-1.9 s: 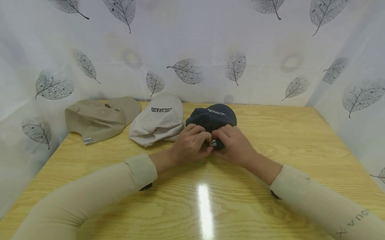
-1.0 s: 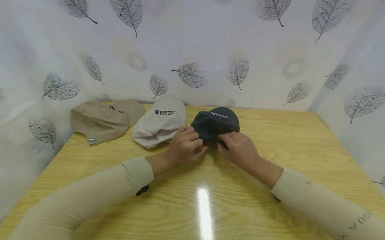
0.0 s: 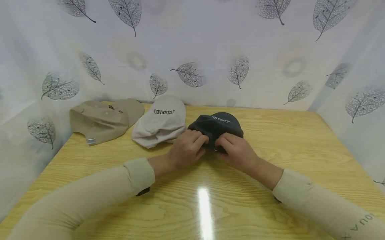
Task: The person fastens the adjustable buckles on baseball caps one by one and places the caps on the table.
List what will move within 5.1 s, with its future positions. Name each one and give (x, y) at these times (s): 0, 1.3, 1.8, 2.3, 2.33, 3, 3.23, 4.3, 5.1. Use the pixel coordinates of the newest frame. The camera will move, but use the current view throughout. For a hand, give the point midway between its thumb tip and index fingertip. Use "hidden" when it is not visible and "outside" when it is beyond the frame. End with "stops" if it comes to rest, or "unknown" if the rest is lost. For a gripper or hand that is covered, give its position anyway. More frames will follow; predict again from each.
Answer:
navy Colorado baseball cap: (217, 128) (216, 128) (219, 131) (240, 133) (242, 133) (269, 132) (280, 131) (295, 129) (311, 134)
white Colorado baseball cap: (160, 123) (160, 123) (160, 123) (160, 121) (160, 121) (164, 121) (163, 121) (166, 122) (190, 126)
left hand: (205, 143) (200, 151) (188, 148) (172, 144) (171, 144) (157, 138) (155, 136) (156, 135) (181, 140)
right hand: (217, 148) (225, 134) (235, 135) (257, 137) (258, 137) (287, 137) (297, 138) (286, 134) (241, 138)

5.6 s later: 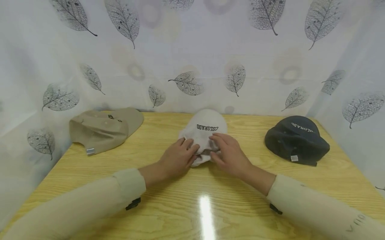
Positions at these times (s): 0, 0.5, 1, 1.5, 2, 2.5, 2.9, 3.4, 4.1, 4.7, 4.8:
white Colorado baseball cap: (204, 135) (215, 138) (217, 140) (228, 139) (245, 137) (259, 139) (265, 139) (266, 139) (269, 139) stops
khaki baseball cap: (104, 130) (104, 130) (104, 130) (104, 130) (104, 130) (104, 130) (104, 130) (105, 128) (109, 127) (118, 127) (120, 127)
left hand: (198, 152) (205, 154) (190, 146) (162, 141) (142, 139) (130, 139) (121, 141) (104, 149) (115, 147) (130, 147) (135, 148)
right hand: (211, 145) (211, 151) (219, 151) (231, 149) (249, 148) (265, 150) (271, 151) (262, 150) (254, 148) (249, 147) (248, 147)

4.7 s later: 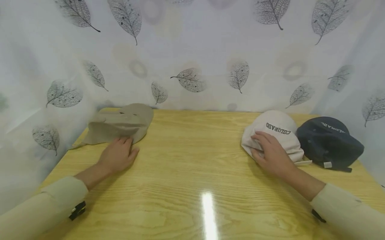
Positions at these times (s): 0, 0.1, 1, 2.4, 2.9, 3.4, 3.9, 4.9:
khaki baseball cap: (120, 124) (123, 124) (154, 129) (199, 135) (199, 137) (199, 137) (200, 139) (202, 138)
left hand: (133, 144) (138, 145) (170, 153) (203, 159) (171, 165) (161, 164) (180, 171) (194, 169)
right hand: (252, 144) (251, 144) (243, 145) (214, 163) (211, 166) stops

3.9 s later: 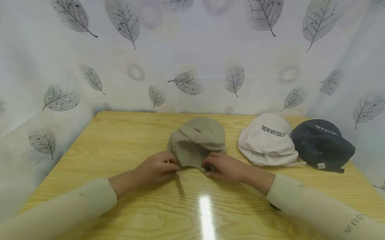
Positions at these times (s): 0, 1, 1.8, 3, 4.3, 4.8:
khaki baseball cap: (197, 141) (199, 140) (198, 139) (197, 138) (197, 134) (197, 133)
left hand: (178, 173) (191, 171) (191, 160) (192, 164) (193, 160) (193, 158)
right hand: (204, 171) (205, 170) (206, 164) (209, 165) (208, 159) (209, 157)

